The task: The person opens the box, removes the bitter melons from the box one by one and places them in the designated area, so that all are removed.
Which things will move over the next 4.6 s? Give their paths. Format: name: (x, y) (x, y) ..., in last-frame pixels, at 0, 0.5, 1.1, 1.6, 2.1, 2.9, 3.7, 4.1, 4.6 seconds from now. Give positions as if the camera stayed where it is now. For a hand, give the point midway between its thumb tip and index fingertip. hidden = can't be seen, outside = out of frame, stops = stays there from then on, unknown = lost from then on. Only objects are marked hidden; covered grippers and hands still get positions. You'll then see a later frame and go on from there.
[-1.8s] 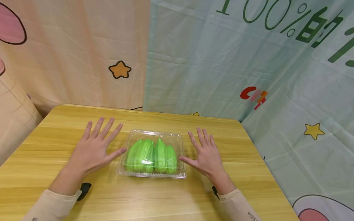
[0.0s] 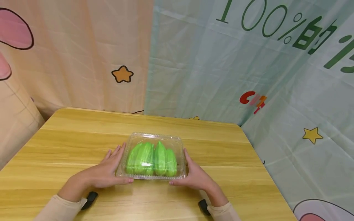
left hand: (126, 160) (126, 159) (126, 159) (127, 161) (125, 161) (125, 161) (124, 146) (127, 146) (129, 151)
right hand: (177, 164) (178, 164) (177, 162) (176, 163) (178, 163) (180, 165) (183, 158) (183, 149) (173, 146)

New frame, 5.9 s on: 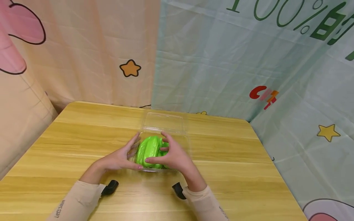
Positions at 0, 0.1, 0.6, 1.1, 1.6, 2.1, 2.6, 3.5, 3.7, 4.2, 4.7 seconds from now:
green bitter melon: (152, 151) (152, 151) (151, 151) (149, 150) (161, 141) (185, 134) (202, 138) (220, 144) (222, 146) (225, 147) (225, 147)
right hand: (152, 145) (151, 145) (146, 146) (144, 147) (157, 139) (182, 132) (199, 135) (219, 143) (221, 144) (225, 145) (225, 144)

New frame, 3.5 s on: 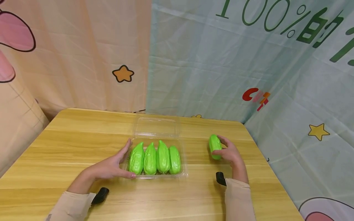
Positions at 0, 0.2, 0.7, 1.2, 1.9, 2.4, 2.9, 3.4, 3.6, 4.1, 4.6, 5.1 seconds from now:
right hand: (214, 145) (216, 147) (220, 148) (220, 147) (220, 146) (222, 138) (212, 135) (195, 137) (189, 137) (176, 143) (166, 149) (160, 152)

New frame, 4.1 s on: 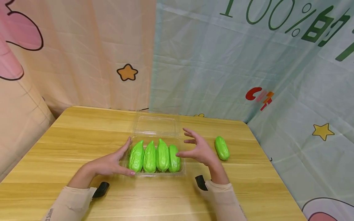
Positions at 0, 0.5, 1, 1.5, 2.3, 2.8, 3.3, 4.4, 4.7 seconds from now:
green bitter melon: (163, 156) (163, 156) (163, 156) (163, 156) (162, 155) (162, 153) (169, 148) (207, 142) (210, 144)
right hand: (178, 141) (169, 147) (162, 150) (158, 154) (158, 156) (158, 153) (166, 148) (205, 141) (208, 144)

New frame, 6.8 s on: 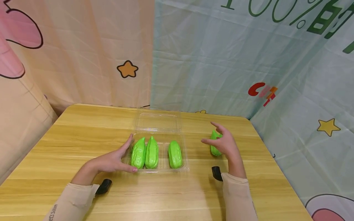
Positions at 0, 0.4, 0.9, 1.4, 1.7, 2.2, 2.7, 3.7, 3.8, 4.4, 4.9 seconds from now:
right hand: (206, 131) (195, 133) (186, 137) (174, 140) (166, 144) (158, 146) (151, 151) (146, 154) stops

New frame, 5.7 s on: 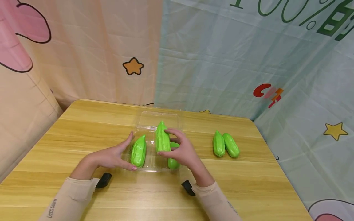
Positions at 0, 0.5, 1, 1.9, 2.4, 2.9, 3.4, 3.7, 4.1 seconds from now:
green bitter melon: (163, 139) (171, 134) (189, 130) (201, 137) (206, 141) (209, 141) (211, 143) stops
right hand: (159, 142) (169, 138) (187, 132) (201, 138) (205, 141) (208, 141) (209, 144) (209, 143) (202, 129)

